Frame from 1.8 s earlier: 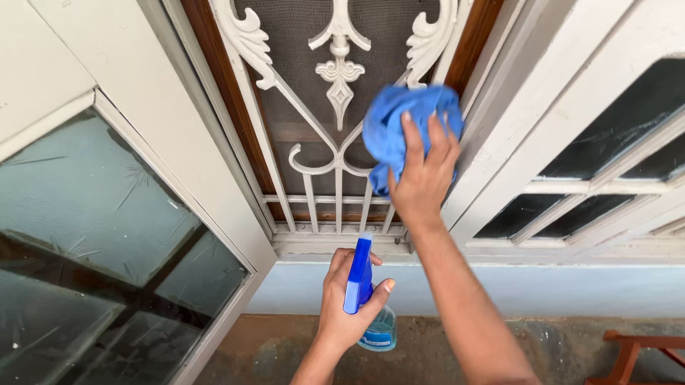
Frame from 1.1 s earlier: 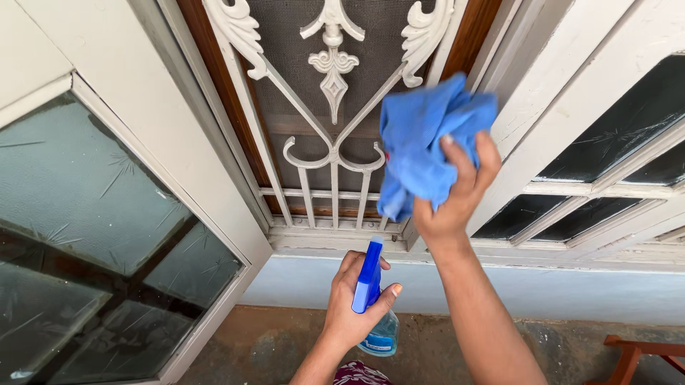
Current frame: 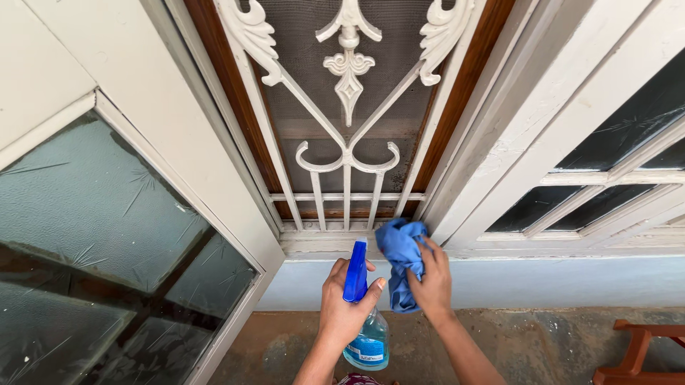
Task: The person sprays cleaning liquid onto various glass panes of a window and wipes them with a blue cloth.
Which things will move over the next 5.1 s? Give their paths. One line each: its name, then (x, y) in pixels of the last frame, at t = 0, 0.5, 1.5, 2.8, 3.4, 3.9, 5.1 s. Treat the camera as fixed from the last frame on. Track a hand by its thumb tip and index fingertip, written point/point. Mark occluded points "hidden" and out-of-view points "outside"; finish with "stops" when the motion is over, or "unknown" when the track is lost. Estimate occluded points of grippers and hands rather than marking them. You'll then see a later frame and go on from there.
blue cloth: (402, 257) (405, 266) (420, 312) (356, 263) (406, 270) (325, 257) (340, 260)
spray bottle with blue trigger head: (363, 312) (349, 321) (365, 326) (318, 328) (311, 332) (303, 343) (314, 338)
left hand: (384, 283)/(370, 275) (367, 292)/(352, 284) (392, 294)/(374, 295) (334, 305)/(321, 296) (330, 305)/(319, 296) (318, 318)/(306, 310) (330, 317)/(318, 308)
right hand: (409, 271)/(415, 243) (408, 277)/(413, 250) (423, 321)/(422, 290) (345, 267)/(337, 244) (389, 268)/(384, 242) (323, 265)/(310, 243) (329, 261)/(313, 238)

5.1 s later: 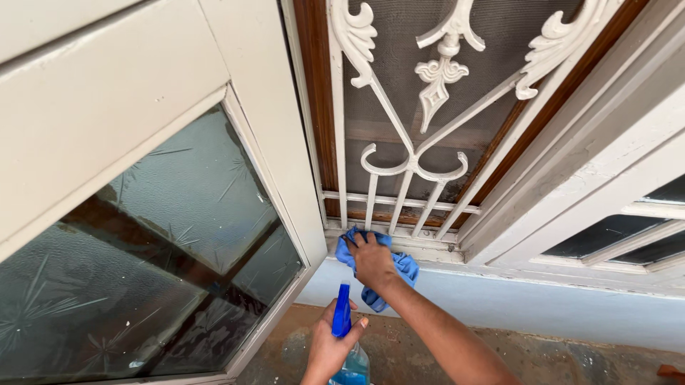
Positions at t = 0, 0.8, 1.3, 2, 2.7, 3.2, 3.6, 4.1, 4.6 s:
blue cloth: (375, 264) (366, 267) (424, 275) (407, 257) (399, 273) (415, 235) (425, 230) (424, 227) (420, 251)
spray bottle with blue trigger head: (347, 340) (342, 332) (347, 335) (344, 335) (348, 339) (356, 335) (357, 330) (357, 333) (361, 335)
left hand: (365, 321)/(352, 310) (357, 311)/(345, 301) (362, 313)/(350, 301) (362, 323)/(350, 311) (366, 323)/(353, 313) (373, 322)/(361, 310) (375, 319)/(363, 308) (376, 321)/(364, 310) (380, 324)/(369, 312)
right hand: (363, 264)/(349, 239) (357, 271)/(347, 240) (413, 280)/(413, 247) (400, 257)/(402, 227) (395, 272)/(393, 248) (411, 243)/(420, 221) (426, 242)/(440, 218) (427, 236)/(438, 214) (424, 256)/(420, 238)

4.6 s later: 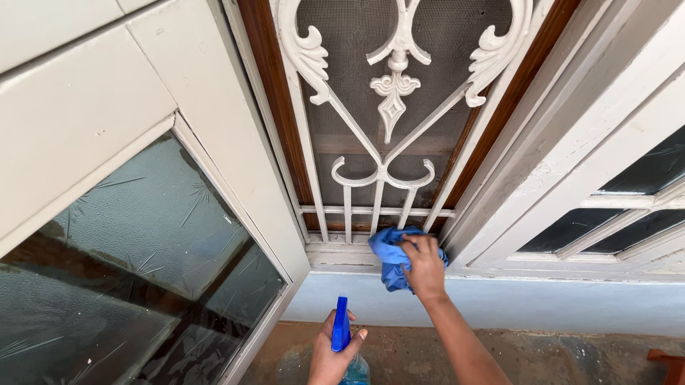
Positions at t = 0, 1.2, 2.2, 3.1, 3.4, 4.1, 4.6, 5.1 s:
blue cloth: (400, 255) (403, 255) (397, 248) (362, 224) (363, 251) (354, 254) (349, 250) (314, 209)
spray bottle with blue trigger head: (347, 345) (352, 339) (352, 346) (341, 347) (342, 345) (337, 341) (334, 354) (328, 360)
left hand: (365, 331)/(353, 320) (371, 331)/(358, 319) (371, 336)/(359, 324) (359, 335)/(346, 324) (359, 334)/(347, 322) (355, 331)/(342, 320) (350, 339)/(336, 327) (344, 341)/(330, 331)
right hand: (405, 258)/(399, 241) (391, 277)/(395, 246) (371, 257)/(404, 232) (355, 237)/(341, 229) (365, 264)/(347, 250) (354, 256)/(338, 239) (343, 265)/(325, 247) (295, 222)/(286, 209)

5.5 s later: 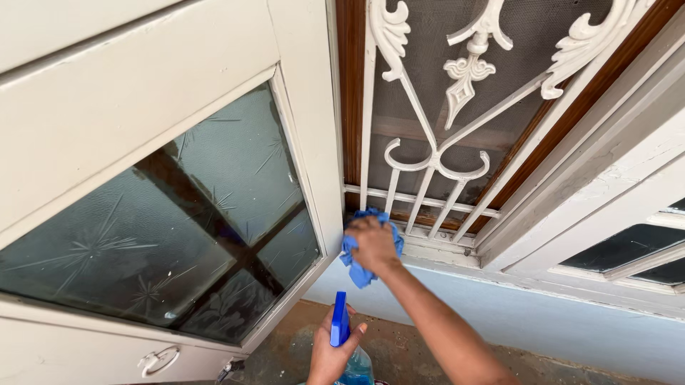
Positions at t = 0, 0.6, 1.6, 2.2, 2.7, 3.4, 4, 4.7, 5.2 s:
blue cloth: (368, 246) (342, 238) (337, 246) (279, 214) (269, 193) (302, 255) (366, 240) (350, 271) (302, 202)
spray bottle with blue trigger head: (347, 342) (352, 340) (344, 347) (335, 352) (324, 361) outside outside outside outside
left hand: (365, 327)/(353, 314) (369, 332)/(357, 320) (363, 346)/(351, 333) (354, 349)/(342, 336) (342, 359)/(329, 349) (335, 382)/(317, 375) outside outside outside
right hand: (362, 252)/(349, 238) (337, 244)/(348, 202) (340, 257)/(342, 215) (271, 245)/(253, 221) (267, 217)/(247, 199) (304, 287)/(289, 293) (373, 245)/(375, 226) (360, 276)/(358, 252) (307, 206)/(318, 174)

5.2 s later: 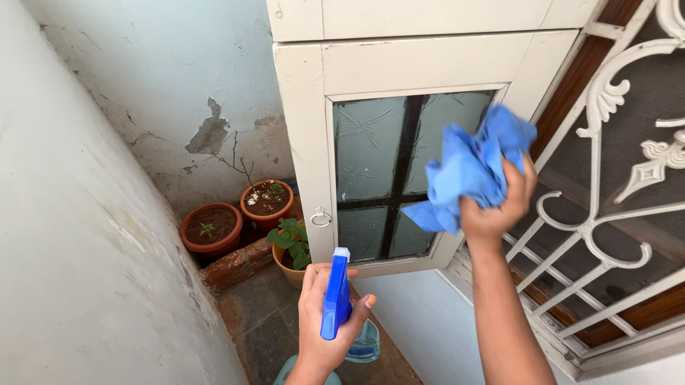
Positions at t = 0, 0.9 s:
blue cloth: (473, 171) (452, 181)
spray bottle with blue trigger head: (345, 310) (345, 326)
left hand: (374, 297)/(353, 275) (370, 306)/(353, 290)
right hand: (473, 178)/(499, 157) (421, 196)/(413, 180)

